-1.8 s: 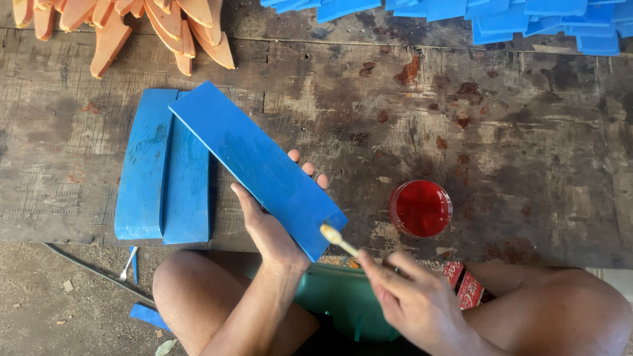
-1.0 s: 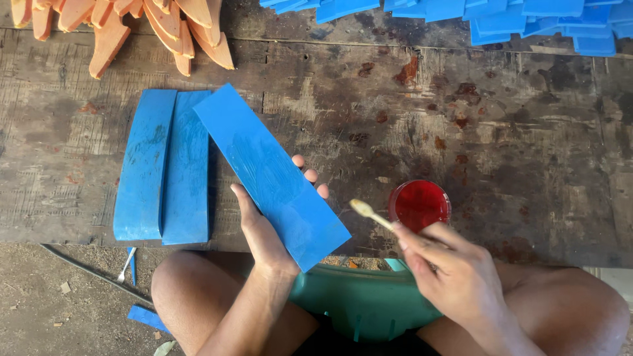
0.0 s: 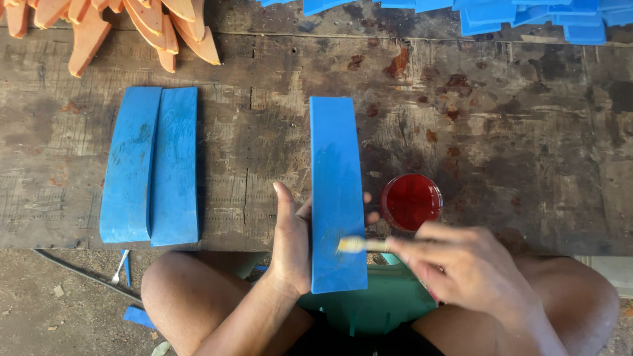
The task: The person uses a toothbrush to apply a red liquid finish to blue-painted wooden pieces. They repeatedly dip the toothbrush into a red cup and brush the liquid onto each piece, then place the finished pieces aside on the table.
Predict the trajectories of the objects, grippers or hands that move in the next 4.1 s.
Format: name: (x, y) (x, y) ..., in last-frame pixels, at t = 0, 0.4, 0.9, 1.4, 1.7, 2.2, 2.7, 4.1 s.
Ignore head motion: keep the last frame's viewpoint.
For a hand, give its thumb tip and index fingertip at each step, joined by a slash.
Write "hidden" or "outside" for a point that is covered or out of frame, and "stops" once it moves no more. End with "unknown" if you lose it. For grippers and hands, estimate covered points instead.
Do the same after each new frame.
long blue rectangular piece: (336, 194) (334, 187) (346, 202) (336, 197) (338, 198) (333, 196) (330, 196) (362, 220)
cream toothbrush: (390, 246) (399, 249) (456, 210) (471, 225) (432, 232) (425, 249) (471, 290) (417, 232)
left hand: (274, 186)/(350, 182) (274, 184)/(347, 179) (281, 188)/(360, 184) (274, 188)/(346, 181) (276, 186)/(348, 180) (270, 187)/(343, 180) (267, 185)/(340, 179) (296, 222)/(362, 202)
right hand: (401, 260)/(385, 248) (407, 263)/(388, 247) (466, 232)/(458, 209) (482, 243)/(475, 211) (455, 248)/(444, 216) (436, 272)/(435, 246) (488, 295)/(466, 276) (422, 248)/(417, 229)

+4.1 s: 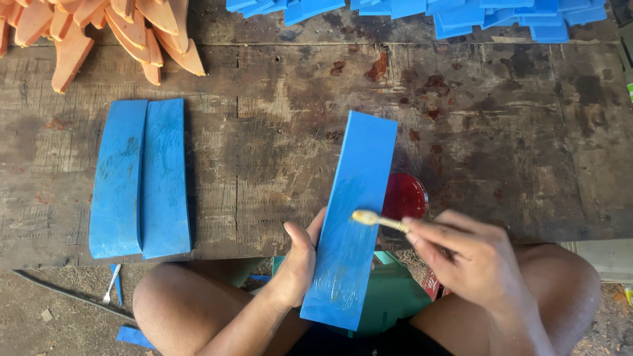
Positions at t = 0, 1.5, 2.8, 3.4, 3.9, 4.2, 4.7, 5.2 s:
long blue rectangular piece: (352, 220) (358, 223) (323, 197) (317, 196) (314, 199) (317, 215) (352, 250) (356, 251)
cream toothbrush: (405, 228) (416, 207) (424, 217) (415, 243) (440, 262) (524, 223) (428, 198) (438, 185)
left hand: (287, 225)/(351, 203) (292, 234)/(356, 210) (253, 208)/(326, 186) (249, 207)/(317, 178) (250, 201)/(315, 177) (261, 199)/(324, 179) (287, 225)/(353, 196) (288, 228)/(354, 198)
right hand: (411, 243)/(405, 225) (420, 228)/(417, 208) (436, 234)/(430, 212) (425, 256)/(426, 234) (475, 269)/(451, 261) (544, 244)/(519, 225) (431, 216)/(428, 197) (440, 212)/(437, 191)

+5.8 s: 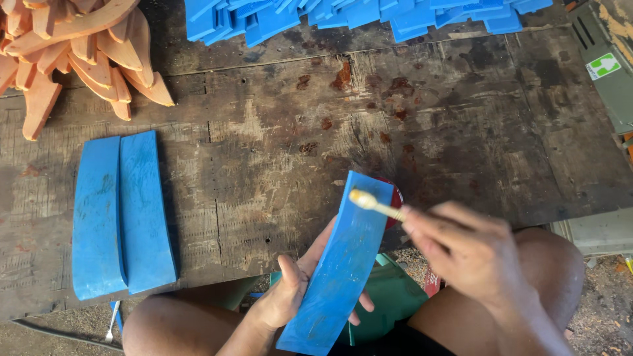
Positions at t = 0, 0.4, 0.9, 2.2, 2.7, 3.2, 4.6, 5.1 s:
long blue rectangular piece: (342, 265) (344, 265) (348, 263) (343, 261) (332, 257) (352, 269) (335, 262) (325, 253)
cream toothbrush: (398, 215) (412, 191) (424, 201) (390, 228) (382, 271) (409, 212) (393, 243) (413, 219)
left hand: (275, 263)/(343, 214) (278, 266)/(346, 217) (277, 277)/(349, 223) (272, 285)/(333, 228) (258, 264)/(330, 219) (280, 276)/(352, 229) (259, 244)/(331, 210) (243, 236)/(322, 201)
right hand: (412, 235)/(406, 215) (421, 213)/(415, 191) (428, 220)/(428, 195) (405, 236)/(403, 215) (397, 268)/(385, 251) (426, 221)/(422, 199) (393, 257)/(382, 244) (416, 238)/(409, 220)

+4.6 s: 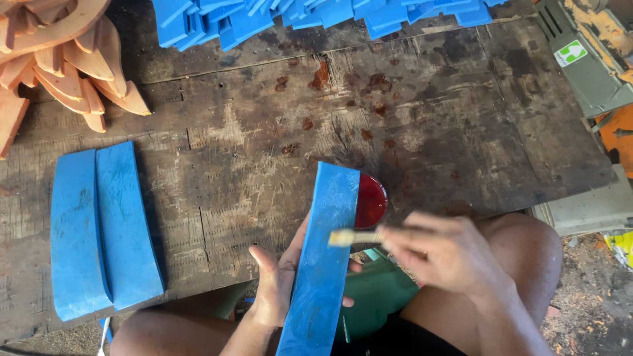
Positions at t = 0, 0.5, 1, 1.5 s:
long blue rectangular piece: (323, 261) (313, 253) (310, 253) (318, 252)
cream toothbrush: (380, 237) (397, 213) (370, 243) (360, 287)
left hand: (244, 249)/(317, 209) (228, 242)/(308, 201) (224, 236)/(303, 199) (228, 230)/(312, 197)
right hand: (381, 252)/(369, 239) (401, 231)/(393, 214) (384, 252)/(373, 237) (376, 292)/(361, 277)

